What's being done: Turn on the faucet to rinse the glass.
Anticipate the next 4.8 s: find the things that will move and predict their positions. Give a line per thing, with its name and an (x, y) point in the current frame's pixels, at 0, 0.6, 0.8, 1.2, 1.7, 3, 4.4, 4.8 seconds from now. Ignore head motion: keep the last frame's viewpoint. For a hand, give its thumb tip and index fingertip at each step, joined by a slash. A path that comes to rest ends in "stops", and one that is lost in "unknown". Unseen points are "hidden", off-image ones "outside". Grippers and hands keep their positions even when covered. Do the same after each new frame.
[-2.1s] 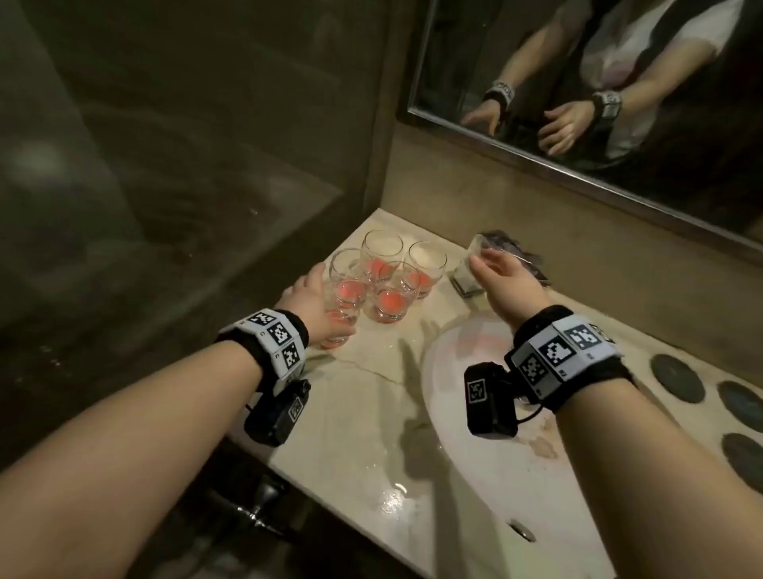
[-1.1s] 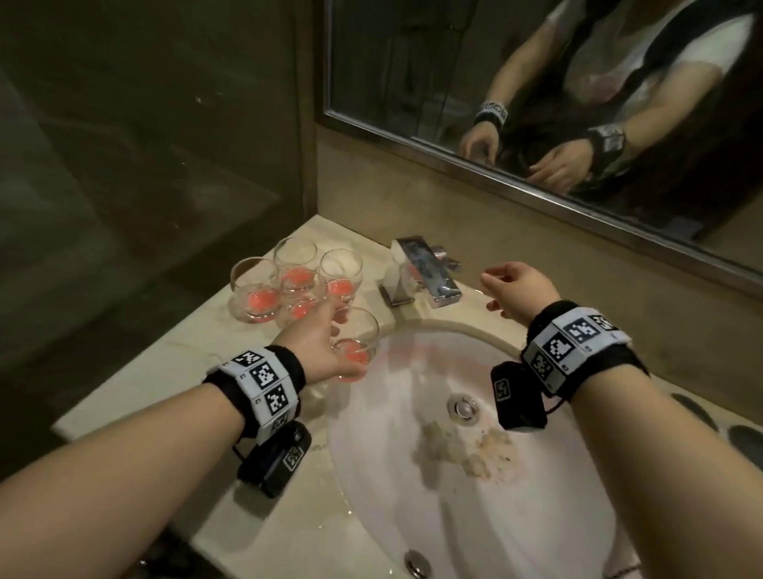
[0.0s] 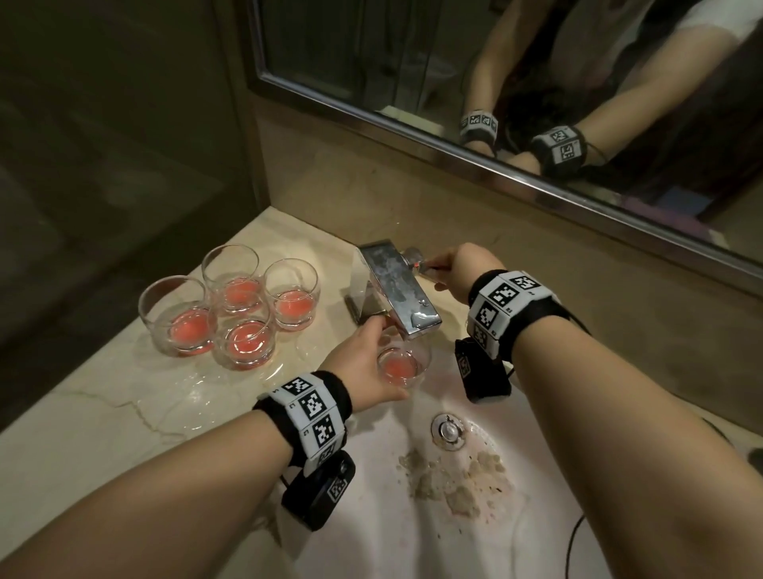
clear drinking glass: (403, 359) (403, 357) (404, 355) (413, 372) (449, 435) (427, 391) (449, 399) (483, 411)
left hand: (415, 392)/(397, 322) (416, 391)/(396, 321) (422, 390)/(394, 319) (425, 409)/(392, 344) (404, 464)/(380, 389) (375, 430)/(360, 379) (410, 420)/(389, 370) (424, 417)/(402, 365)
right hand: (426, 271)/(419, 270) (441, 286)/(439, 253) (425, 396)/(427, 330) (403, 417)/(421, 359) (446, 477)/(458, 399) (414, 424)/(441, 366) (448, 441)/(456, 359) (498, 439)/(476, 369)

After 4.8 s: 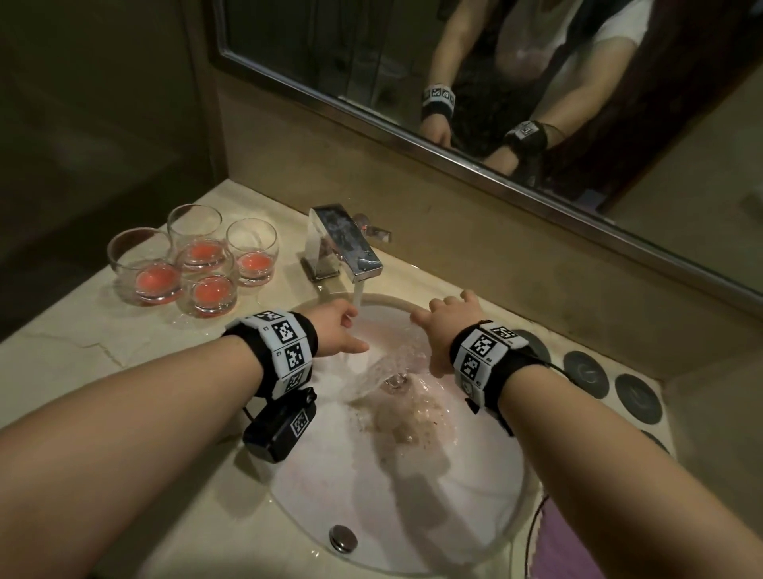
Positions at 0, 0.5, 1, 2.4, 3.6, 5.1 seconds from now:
clear drinking glass: (417, 343) (381, 323) (363, 323) (391, 329) (364, 317) (377, 335)
left hand: (369, 344)/(351, 309) (343, 335)/(328, 303) (333, 335)/(321, 303) (362, 332)/(346, 300) (333, 331)/(320, 301) (340, 336)/(328, 309)
right hand: (428, 361)/(412, 311) (375, 354)/(393, 307) (356, 349)/(379, 306) (401, 359)/(416, 313) (354, 345)/(377, 297) (380, 362)/(383, 308)

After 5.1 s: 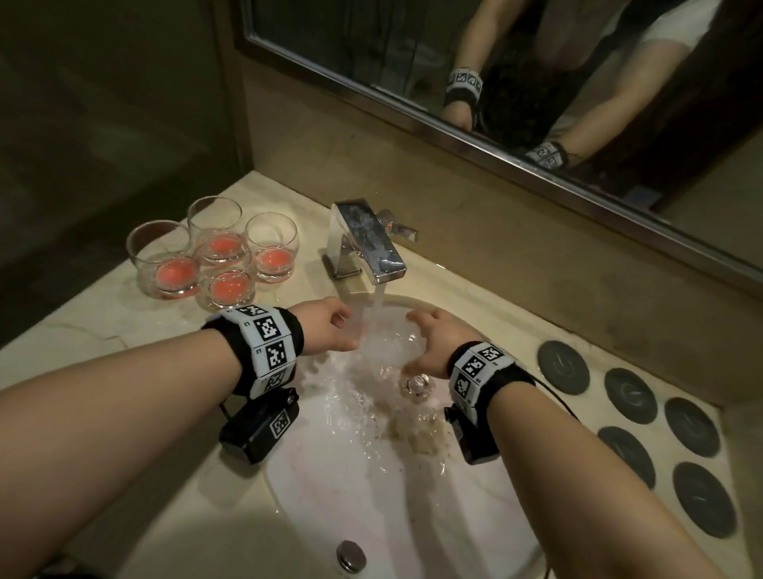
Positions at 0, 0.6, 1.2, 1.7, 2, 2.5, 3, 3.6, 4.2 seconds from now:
clear drinking glass: (399, 340) (384, 327) (364, 311) (366, 312) (366, 309) (367, 313) stops
left hand: (359, 341)/(348, 310) (365, 333)/(352, 326) (348, 332)/(334, 313) (356, 344)/(335, 303) (359, 323)/(352, 316) (367, 325)/(359, 312) (366, 313)/(362, 304) stops
right hand: (401, 370)/(407, 311) (374, 346)/(407, 306) (348, 331)/(384, 293) (358, 307)/(388, 282) (386, 292)/(397, 295) (379, 292)/(388, 302) (383, 286)/(393, 300) (386, 286)/(384, 301) (374, 301)/(390, 295)

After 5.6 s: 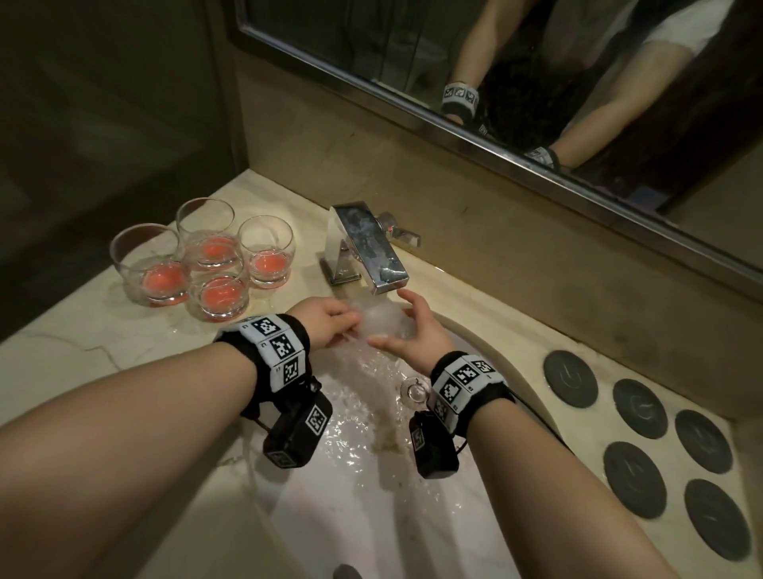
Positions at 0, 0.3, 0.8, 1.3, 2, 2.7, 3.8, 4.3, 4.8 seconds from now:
clear drinking glass: (381, 322) (381, 321) (385, 327) (329, 327) (54, 346) hidden (60, 323) stops
small clear drinking glass: (219, 284) (219, 284) (219, 284) (219, 284) (219, 284) (218, 285) (350, 328) (377, 324) (389, 322)
left hand: (356, 313)/(359, 328) (351, 313)/(355, 326) (366, 338)/(361, 341) (299, 332)/(288, 324) (21, 358)/(15, 364) (136, 312)/(160, 274) (321, 341)/(331, 333) (312, 321)/(319, 287) (328, 324)/(336, 293)
right hand: (368, 339)/(400, 289) (373, 338)/(399, 298) (381, 357)/(388, 306) (317, 376)/(335, 302) (220, 326)/(235, 309) (242, 334)/(249, 329) (315, 366)/(359, 299) (347, 350)/(390, 302) (355, 352)/(395, 301)

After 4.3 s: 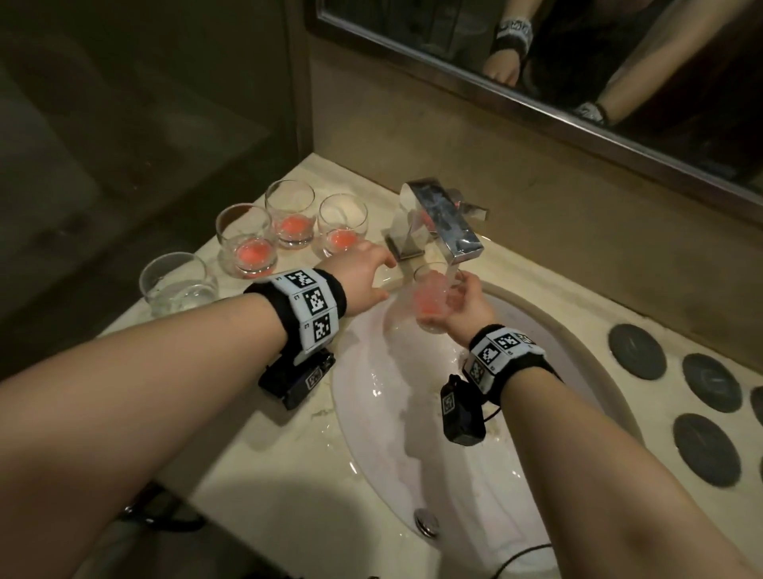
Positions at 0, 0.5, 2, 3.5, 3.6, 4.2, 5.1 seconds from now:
small clear drinking glass: (436, 298) (448, 296) (458, 295) (486, 331) (488, 334) (458, 308) (450, 309)
left hand: (390, 290)/(393, 258) (404, 293)/(408, 265) (405, 302)/(406, 279) (433, 317)/(437, 295) (433, 316)/(437, 296) (408, 316)/(409, 301) (401, 317)/(403, 302)
right hand: (416, 319)/(454, 275) (424, 321)/(458, 274) (449, 324)/(477, 272) (511, 353)/(487, 299) (513, 353)/(487, 301) (455, 335)/(478, 285) (454, 339)/(469, 289)

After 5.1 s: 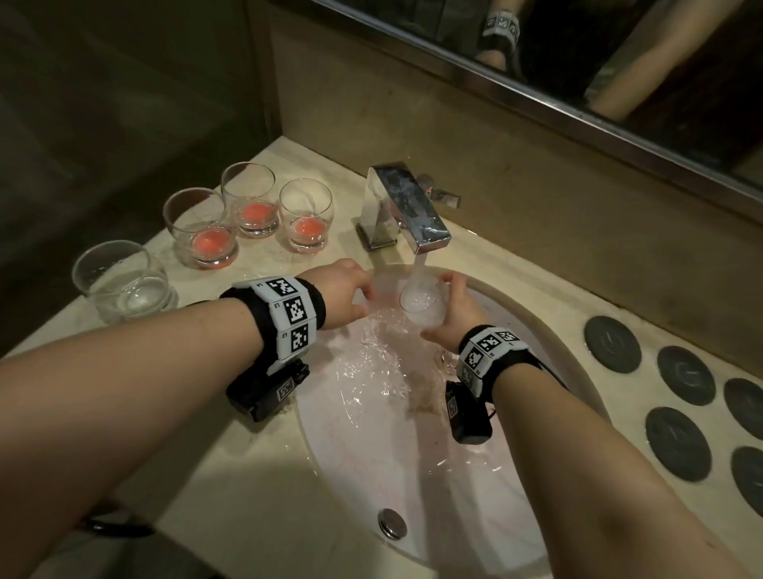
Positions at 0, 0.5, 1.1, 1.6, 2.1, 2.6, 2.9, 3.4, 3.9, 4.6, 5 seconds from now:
small clear drinking glass: (424, 301) (438, 311) (425, 292) (415, 292) (412, 290) (411, 286) (411, 282) (404, 281) (406, 283) (421, 291) (417, 292)
left hand: (366, 309)/(370, 294) (390, 301)/(393, 289) (402, 290)/(400, 287) (404, 286)/(405, 284) (399, 287)/(402, 275) (391, 283)/(396, 281) (391, 289)/(381, 284) (378, 303)/(370, 283) (387, 282)/(386, 282) (406, 291)/(400, 297) (408, 299)/(406, 295)
right hand: (425, 332)/(442, 280) (439, 343)/(447, 276) (409, 314)/(433, 274) (423, 273)/(427, 280) (419, 269)/(422, 280) (403, 280)/(421, 274) (400, 290)/(430, 263) (391, 287)/(426, 258) (420, 261)/(416, 280) (405, 319)/(431, 284) (396, 321)/(422, 282)

